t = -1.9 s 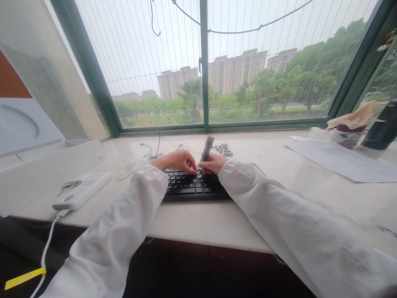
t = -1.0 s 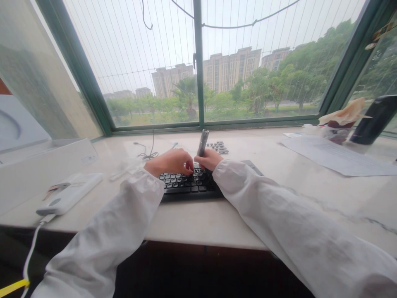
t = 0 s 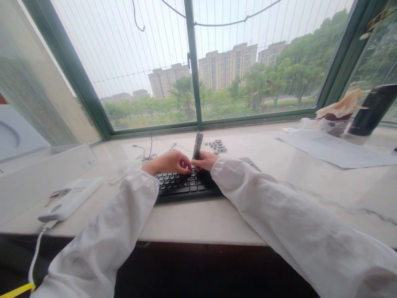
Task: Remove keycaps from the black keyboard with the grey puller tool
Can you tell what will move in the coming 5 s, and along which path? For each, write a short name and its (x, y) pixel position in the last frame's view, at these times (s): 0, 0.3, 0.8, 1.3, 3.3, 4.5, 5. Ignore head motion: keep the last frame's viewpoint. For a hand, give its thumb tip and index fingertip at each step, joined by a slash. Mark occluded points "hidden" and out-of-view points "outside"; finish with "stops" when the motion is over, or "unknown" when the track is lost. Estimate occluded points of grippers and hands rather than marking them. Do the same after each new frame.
grey keycap puller tool: (197, 148) (193, 148) (192, 147) (182, 151) (176, 145) (200, 143) (196, 143)
left hand: (189, 172)/(189, 171) (189, 172)/(189, 170) (189, 172)/(192, 168) (187, 171)/(192, 166) (186, 169)/(187, 166) (187, 159)/(191, 156) (190, 157)/(192, 154)
right hand: (190, 163)/(192, 167) (189, 164)/(188, 162) (186, 162)/(187, 161) (181, 163)/(185, 159) (177, 158)/(180, 155) (196, 153)/(198, 158) (193, 156)/(194, 160)

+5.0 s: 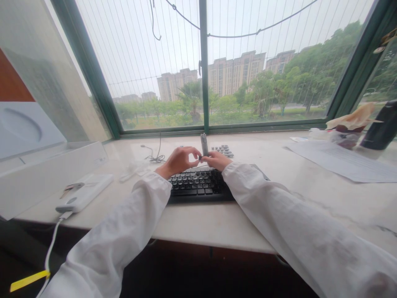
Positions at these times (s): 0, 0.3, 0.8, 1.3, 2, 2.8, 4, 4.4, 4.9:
grey keycap puller tool: (205, 147) (229, 135) (261, 137) (238, 134) (230, 136) (229, 137) (226, 135) (219, 136) (207, 146)
black keycap: (200, 158) (200, 158) (199, 157) (195, 154) (202, 150) (208, 148) stops
left hand: (198, 160)/(200, 158) (198, 160)/(199, 158) (197, 159)/(197, 157) (194, 156)/(193, 154) (209, 149)/(206, 148) (209, 150)/(207, 149) (207, 143)/(204, 141) (199, 151)/(196, 153) (191, 177)/(192, 173)
right hand: (201, 160)/(201, 163) (221, 142)/(221, 148) (249, 142)/(250, 146) (236, 142)/(239, 145) (230, 143)/(232, 147) (230, 146)/(232, 149) (228, 145)/(230, 147) (218, 144)/(219, 144) (199, 154)/(201, 160)

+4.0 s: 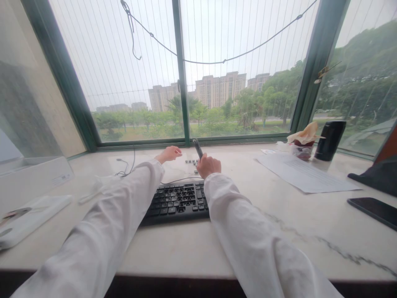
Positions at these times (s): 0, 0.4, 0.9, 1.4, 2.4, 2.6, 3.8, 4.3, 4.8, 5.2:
grey keycap puller tool: (198, 150) (190, 150) (178, 161) (172, 166) (167, 165) (170, 166) (170, 164) (169, 166) stops
left hand: (183, 156)/(181, 155) (168, 167)/(167, 168) (158, 194)/(160, 189) stops
right hand: (200, 159)/(203, 161) (189, 158)/(191, 159) (169, 170)/(172, 175) (163, 177)/(166, 180) stops

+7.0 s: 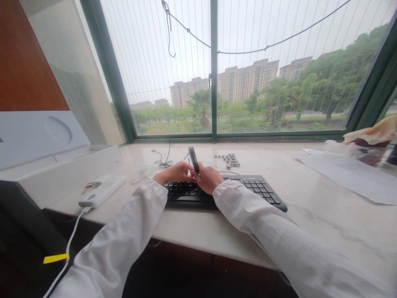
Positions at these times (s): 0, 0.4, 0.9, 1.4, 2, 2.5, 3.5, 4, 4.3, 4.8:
grey keycap puller tool: (195, 161) (199, 159) (204, 160) (204, 160) (203, 160) (205, 159) (207, 159) (207, 159) (207, 159) (202, 160)
left hand: (196, 181)/(195, 179) (199, 177)/(203, 166) (196, 183)/(198, 180) stops
right hand: (193, 172)/(196, 170) (195, 169)/(193, 166) (198, 169)/(199, 173) (199, 170)/(202, 171) (199, 170)/(201, 170) (198, 171)/(202, 174) (199, 170)/(203, 175) (200, 169)/(202, 174) (199, 169)/(201, 172) (197, 171)/(198, 171)

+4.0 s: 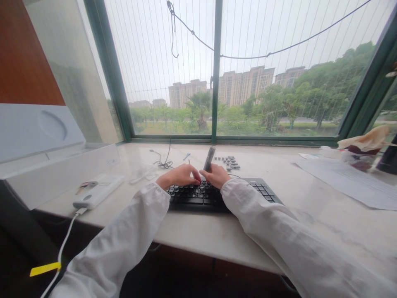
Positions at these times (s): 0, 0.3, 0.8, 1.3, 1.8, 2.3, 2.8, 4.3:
grey keycap puller tool: (209, 161) (208, 161) (203, 162) (205, 161) (204, 161) (199, 164) (207, 160) (209, 160)
left hand: (201, 183)/(201, 182) (200, 182)/(199, 180) (199, 184)/(198, 181) (200, 183)/(198, 181) (197, 177)/(195, 178) (196, 176)/(194, 177) (199, 184)/(199, 182) (200, 185)/(201, 183)
right hand: (201, 171)/(203, 176) (201, 171)/(202, 174) (198, 172)/(199, 172) (199, 171)/(200, 174) (197, 174)/(200, 175) (196, 177)/(195, 173) (201, 172)/(202, 175) (203, 171)/(204, 177)

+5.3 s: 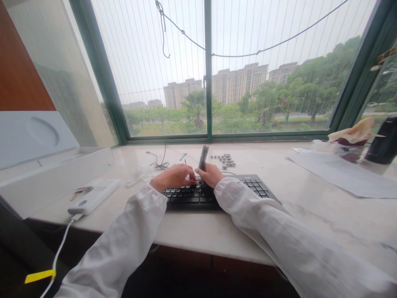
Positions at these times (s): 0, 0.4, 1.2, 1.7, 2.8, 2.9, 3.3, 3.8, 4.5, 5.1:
grey keycap puller tool: (203, 160) (201, 161) (198, 161) (193, 162) (189, 165) (189, 164) (190, 164) (189, 165) (182, 166) (187, 165)
left hand: (196, 184)/(194, 182) (194, 183)/(193, 182) (195, 182)/(194, 181) (195, 181)/(194, 179) (192, 183)/(192, 181) (192, 183)/(193, 181) (191, 182)/(193, 180) stops
right hand: (197, 169)/(198, 174) (196, 169)/(197, 172) (194, 173)/(194, 171) (190, 174)/(190, 172) (187, 176)/(189, 173) stops

